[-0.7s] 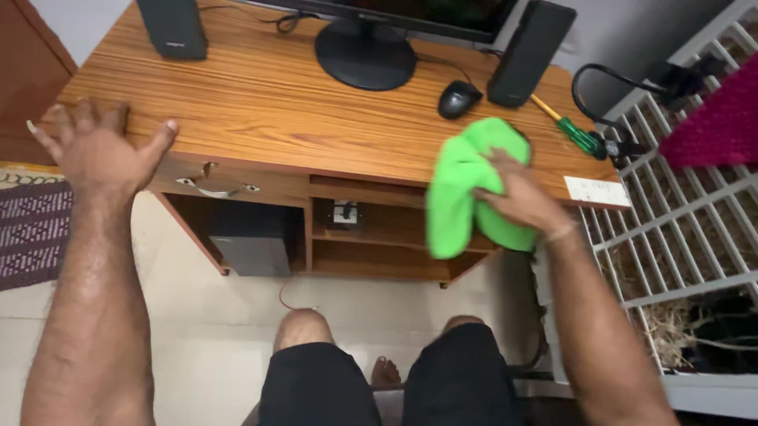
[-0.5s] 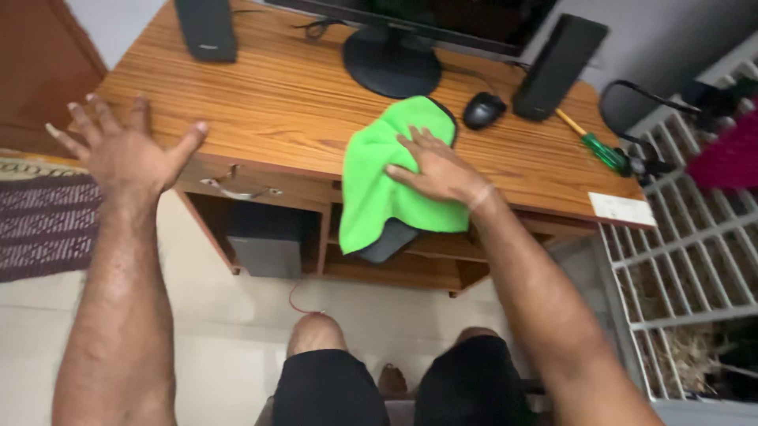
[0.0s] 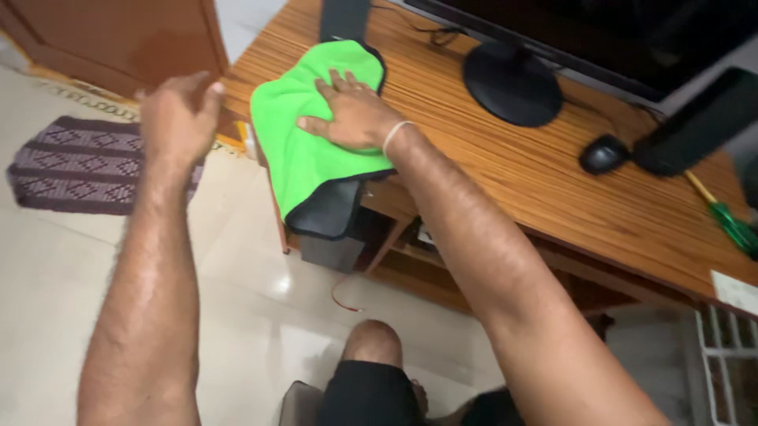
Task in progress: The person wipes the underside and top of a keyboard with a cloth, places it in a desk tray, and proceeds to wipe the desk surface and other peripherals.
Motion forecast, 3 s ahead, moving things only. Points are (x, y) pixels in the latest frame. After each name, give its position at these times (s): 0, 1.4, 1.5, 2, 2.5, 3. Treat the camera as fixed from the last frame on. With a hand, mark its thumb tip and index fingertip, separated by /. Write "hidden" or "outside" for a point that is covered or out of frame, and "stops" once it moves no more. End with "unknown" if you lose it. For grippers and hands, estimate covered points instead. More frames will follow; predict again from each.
green cleaning cloth: (317, 133) (416, 185) (446, 198) (597, 260) (722, 317) (677, 307)
left hand: (217, 86)/(203, 73) (323, 114)/(289, 83) (342, 117)/(307, 82) (441, 157)/(417, 109) (451, 161)/(427, 113) (449, 160)/(426, 112)
right hand: (300, 123)/(320, 78) (414, 216)/(399, 150) (446, 230)/(434, 163) (587, 294)/(601, 225) (699, 344)/(737, 278) (656, 339)/(701, 284)

